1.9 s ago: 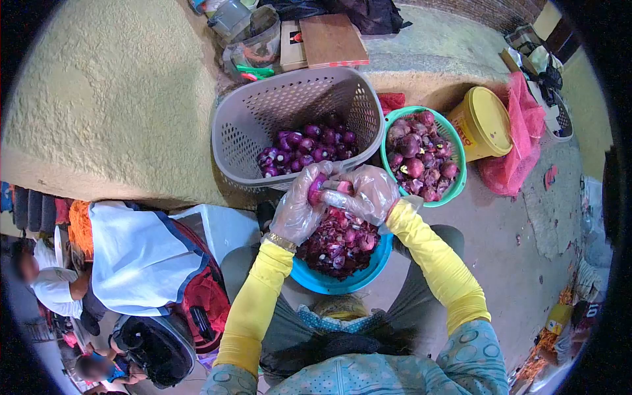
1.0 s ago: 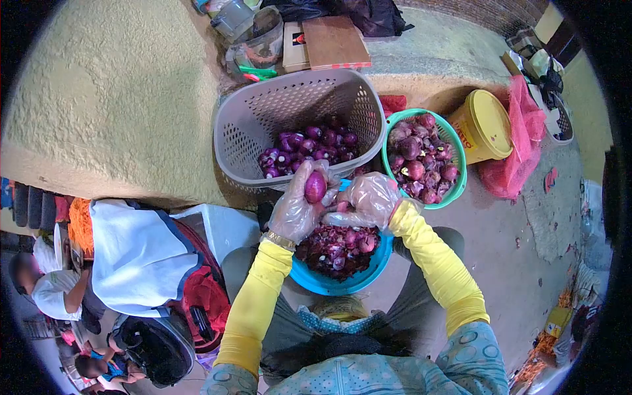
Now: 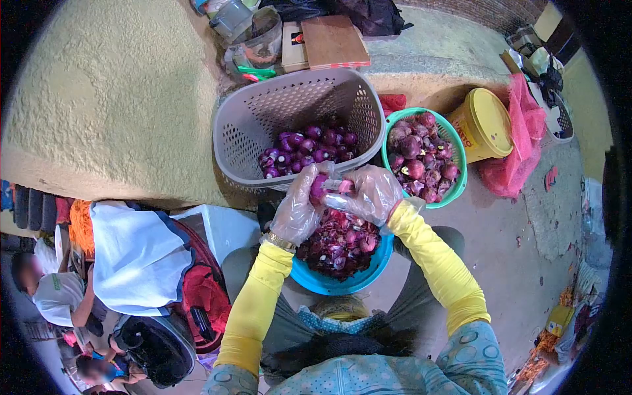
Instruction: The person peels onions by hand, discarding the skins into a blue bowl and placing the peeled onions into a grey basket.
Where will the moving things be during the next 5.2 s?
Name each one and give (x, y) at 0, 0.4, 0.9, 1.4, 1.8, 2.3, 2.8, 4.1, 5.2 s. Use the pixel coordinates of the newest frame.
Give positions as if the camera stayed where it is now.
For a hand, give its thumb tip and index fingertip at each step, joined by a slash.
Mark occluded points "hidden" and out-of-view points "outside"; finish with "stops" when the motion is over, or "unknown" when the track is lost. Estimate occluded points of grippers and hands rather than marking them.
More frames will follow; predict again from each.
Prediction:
red-handled knife: (345, 187) (344, 190) (343, 205) (343, 198) (346, 182) (345, 186) (341, 198) (343, 197) (343, 185)
left hand: (310, 169)/(327, 168) (312, 175)/(323, 166) (295, 167)/(309, 160) (294, 165)/(310, 159) (306, 170)/(321, 162) (303, 171)/(321, 161) (299, 168)/(313, 159) (303, 171)/(317, 161) (313, 181)/(316, 168)
right hand: (328, 202)/(335, 188) (328, 200)/(345, 201) (329, 218)/(348, 212) (330, 220)/(347, 202) (328, 203)/(346, 187) (329, 197)/(349, 197) (328, 224)/(343, 209) (328, 212)/(353, 210) (327, 208)/(347, 190)

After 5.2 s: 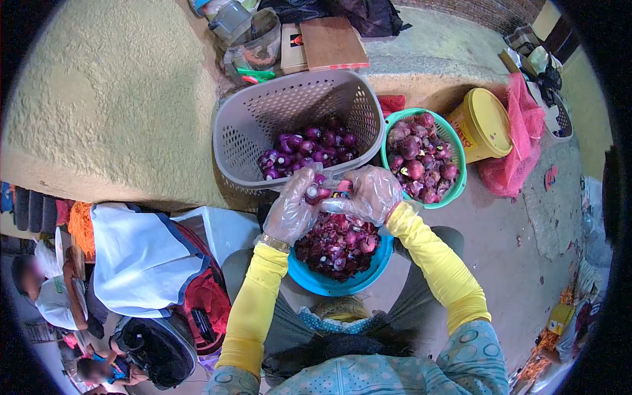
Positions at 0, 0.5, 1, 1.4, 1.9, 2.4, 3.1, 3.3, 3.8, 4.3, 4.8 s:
red-handled knife: (343, 186) (343, 191) (346, 185) (346, 189) (346, 188) (346, 191) (341, 204) (341, 203) (340, 185) stops
left hand: (312, 182)/(315, 169) (305, 172)/(317, 169) (308, 175)/(319, 167) (310, 175)/(323, 168) (316, 177)/(325, 173) (318, 177)/(325, 174) (291, 166)/(309, 165) (300, 169)/(315, 164) (300, 166)/(318, 167) (302, 166)/(321, 169) (311, 171)/(324, 170)
right hand: (327, 209)/(347, 191) (327, 203)/(350, 200) (329, 202)/(349, 189) (331, 205)/(356, 196) (331, 205)/(351, 192) (331, 205)/(355, 200) (329, 223)/(348, 208) (327, 227)/(344, 208) (323, 208)/(330, 181) (322, 203)/(336, 191) (324, 203)/(338, 191)

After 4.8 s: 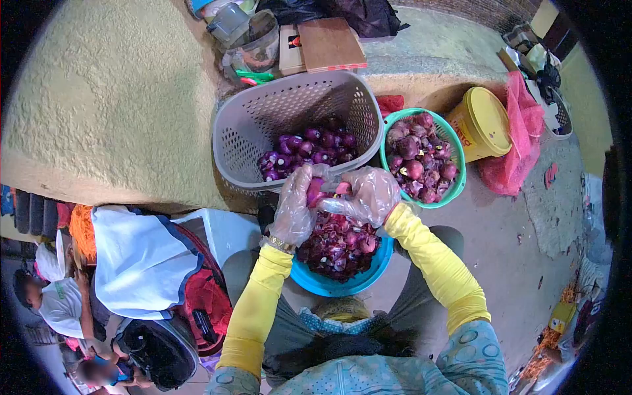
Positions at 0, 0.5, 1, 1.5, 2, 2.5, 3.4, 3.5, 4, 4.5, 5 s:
small peeled purple onion: (315, 191) (316, 192) (315, 195) (314, 197) (313, 196) (315, 196) (311, 190) (309, 191) (306, 185) (301, 185) (295, 178)
red-handled knife: (341, 188) (339, 203) (345, 201) (340, 191) (339, 192) (339, 196) (338, 221) (339, 225) (340, 230) hidden hidden
left hand: (310, 173)/(322, 171) (306, 169)/(324, 175) (321, 189)/(315, 191) (318, 198)/(313, 164) (306, 176)/(324, 179) (305, 171)/(326, 183) (305, 173)/(319, 164) (302, 173)/(315, 165) (293, 173)/(301, 170) (279, 170)/(298, 164) (279, 168)/(290, 158)
right hand: (323, 204)/(337, 192) (325, 220)/(346, 204) (331, 222)/(352, 204) (323, 214)/(342, 196) (322, 206)/(343, 198) (325, 205)/(345, 207) (327, 238)/(348, 228) (327, 242)/(350, 231) (329, 248)/(355, 233) (331, 252)/(355, 231) (342, 238)/(348, 229)

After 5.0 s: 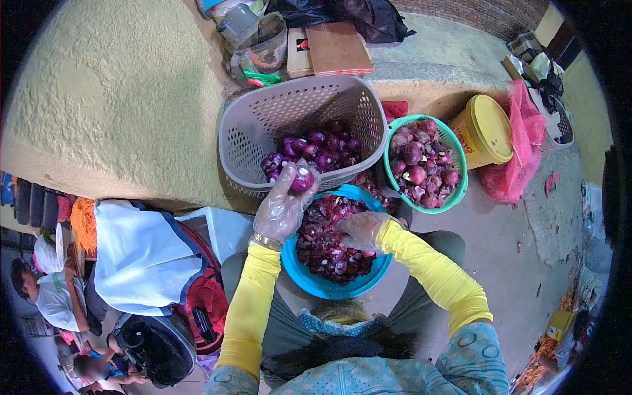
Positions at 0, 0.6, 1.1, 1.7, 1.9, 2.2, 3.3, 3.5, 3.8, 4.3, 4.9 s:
small peeled purple onion: (301, 180) (293, 181) (290, 183) (288, 179) (293, 179) (318, 157) hidden hidden hidden hidden hidden
red-handled knife: hidden (347, 231) (354, 217) (356, 181) (356, 180) (360, 175) (423, 140) (428, 131) (365, 184) (374, 186) (352, 217)
large unpeeled red onion: (413, 153) (413, 153) (413, 153) (413, 153) (413, 153) (413, 153) (414, 147) (414, 140) (349, 195) (312, 188) (314, 181)
left hand: (286, 169)/(296, 160) (268, 160)/(296, 161) (265, 160)/(299, 166) (266, 164)/(283, 159) (274, 166)/(286, 163) (288, 165)/(308, 164) (292, 169)/(308, 166) (304, 173)/(313, 163) (342, 198)/(345, 177) (325, 195)/(318, 170) (324, 196)/(311, 163)
right hand: (344, 241)/(351, 231) (344, 231)/(350, 228) (349, 227)/(352, 219) (346, 179)/(341, 175) (347, 173)/(341, 178) (355, 164)/(345, 165) (405, 160)/(420, 131) (404, 150)/(410, 126) (344, 215)/(355, 168) (352, 198)/(369, 165) (350, 240)/(349, 219)

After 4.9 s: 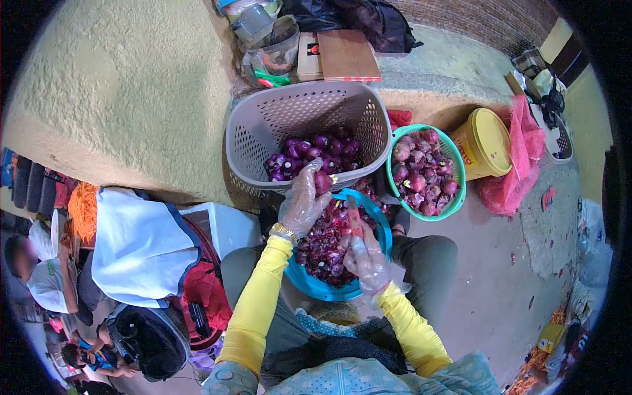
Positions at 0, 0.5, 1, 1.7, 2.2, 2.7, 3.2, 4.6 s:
red-handled knife: (354, 219) (355, 211) (347, 240) (343, 238) (341, 238) (334, 236) (336, 239) (341, 235)
large unpeeled red onion: (320, 182) (317, 180) (309, 215) (314, 214) (315, 215) (311, 216) (313, 221) (318, 217)
left hand: (328, 197)/(317, 165) (330, 192)/(313, 161) (317, 237)/(309, 202) (323, 220)/(309, 199) (319, 217)/(310, 198) (311, 212)/(312, 202) (310, 213)/(315, 205) (330, 221)/(317, 203)
right hand: (351, 240)/(351, 221) (355, 229)/(358, 209) (350, 253)/(349, 232) (345, 251)/(344, 232) (341, 253)/(343, 229) (333, 252)/(335, 229) (336, 255)/(338, 232) (342, 248)/(345, 227)

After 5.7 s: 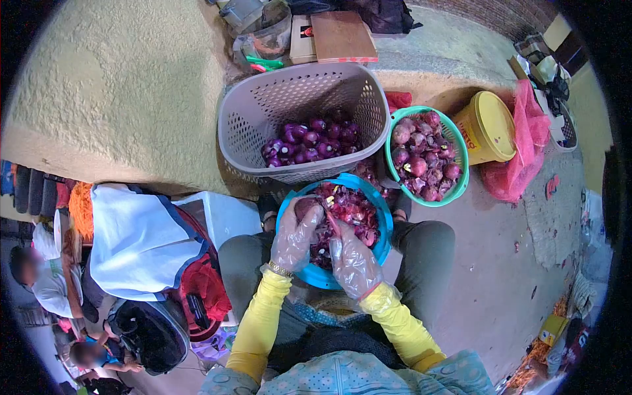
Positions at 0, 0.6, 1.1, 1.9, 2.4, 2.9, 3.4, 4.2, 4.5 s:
red-handled knife: (334, 225) (338, 226) (336, 224) (344, 225) (352, 209) (346, 184) (351, 197) (354, 189) (348, 175)
large unpeeled red onion: (307, 210) (313, 214) (310, 208) (304, 212) (302, 211) (312, 204) (285, 191) (289, 174) (283, 168)
left hand: (317, 206)/(318, 203) (318, 210)/(323, 203) (312, 205)/(314, 190) (315, 214)/(311, 202) (314, 225)/(305, 192) (324, 227)/(319, 185) (297, 209)/(286, 173) (270, 168)/(286, 155) (250, 151)/(287, 151)
right hand: (334, 240)/(336, 221) (338, 240)/(342, 219) (338, 243)/(343, 216) (345, 240)/(349, 216) (353, 225)/(351, 207) (328, 194)/(330, 191) (343, 209)/(347, 206) (356, 182)/(342, 176) (360, 179)/(343, 173)

